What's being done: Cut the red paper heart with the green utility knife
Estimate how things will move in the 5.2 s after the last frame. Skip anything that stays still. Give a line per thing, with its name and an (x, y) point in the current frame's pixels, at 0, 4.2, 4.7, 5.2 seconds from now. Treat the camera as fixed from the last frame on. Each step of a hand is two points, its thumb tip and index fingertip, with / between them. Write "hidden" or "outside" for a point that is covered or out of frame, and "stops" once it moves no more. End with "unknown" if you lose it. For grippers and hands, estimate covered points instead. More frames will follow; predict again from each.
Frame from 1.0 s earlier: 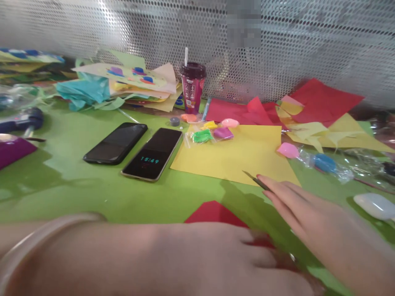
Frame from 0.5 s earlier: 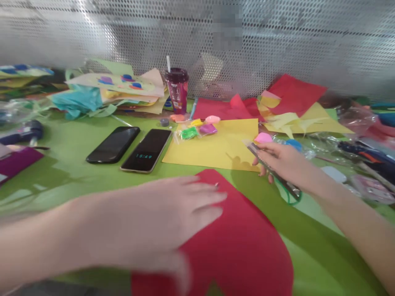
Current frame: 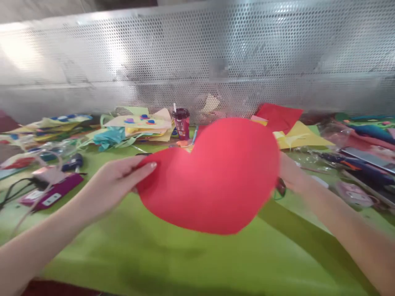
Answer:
red paper heart: (210, 179) (207, 193) stops
left hand: (156, 167)/(164, 165) (237, 213)/(247, 194) (237, 215)/(246, 194) (236, 216)/(250, 201)

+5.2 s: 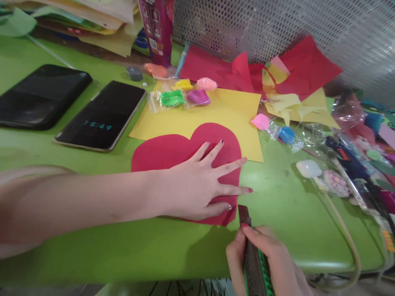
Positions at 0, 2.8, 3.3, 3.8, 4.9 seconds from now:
red paper heart: (193, 171) (206, 176) (208, 177) (210, 176) (216, 172)
green utility knife: (254, 259) hidden (228, 256) (231, 263) (230, 253)
left hand: (230, 209)/(251, 191) (218, 211)/(244, 209) (214, 205)/(238, 202) (213, 209)/(239, 202) (211, 199)/(236, 193)

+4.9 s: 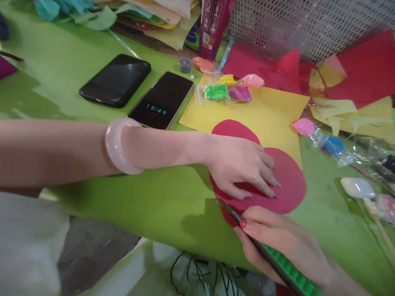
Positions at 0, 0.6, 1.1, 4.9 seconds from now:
red paper heart: (254, 171) (254, 170) (255, 170) (214, 171)
green utility knife: (268, 251) (268, 252) (263, 253) (300, 257)
left hand: (251, 195)/(273, 196) (249, 200)/(275, 195) (247, 199)/(274, 194) (255, 206)/(265, 183)
right hand: (242, 220)/(250, 243) (244, 218)/(266, 257) (246, 223)/(260, 258) (278, 236)/(275, 231)

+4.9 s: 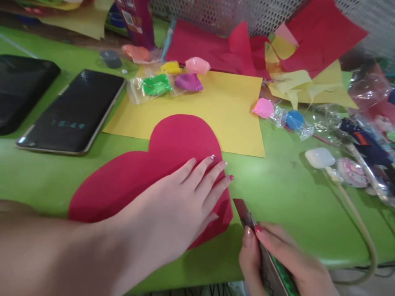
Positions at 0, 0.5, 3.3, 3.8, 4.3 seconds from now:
green utility knife: (267, 257) (258, 250) hidden hidden outside
left hand: (216, 210)/(228, 179) (215, 210)/(229, 182) (217, 211)/(234, 184) (211, 212)/(233, 184) (218, 219)/(236, 183)
right hand: (245, 237)/(243, 230) (239, 230)/(235, 227) unknown

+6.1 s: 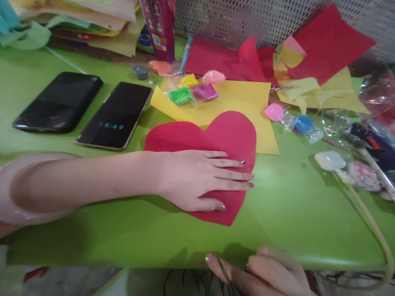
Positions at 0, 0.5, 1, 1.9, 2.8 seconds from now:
red paper heart: (207, 167) (216, 172) (218, 172) (220, 164) (221, 165)
green utility knife: hidden hidden (223, 270) (214, 252) (219, 254)
left hand: (224, 207)/(251, 187) (223, 213)/(247, 211) (223, 211)/(246, 210) (227, 205)/(251, 203) (226, 206)/(250, 203)

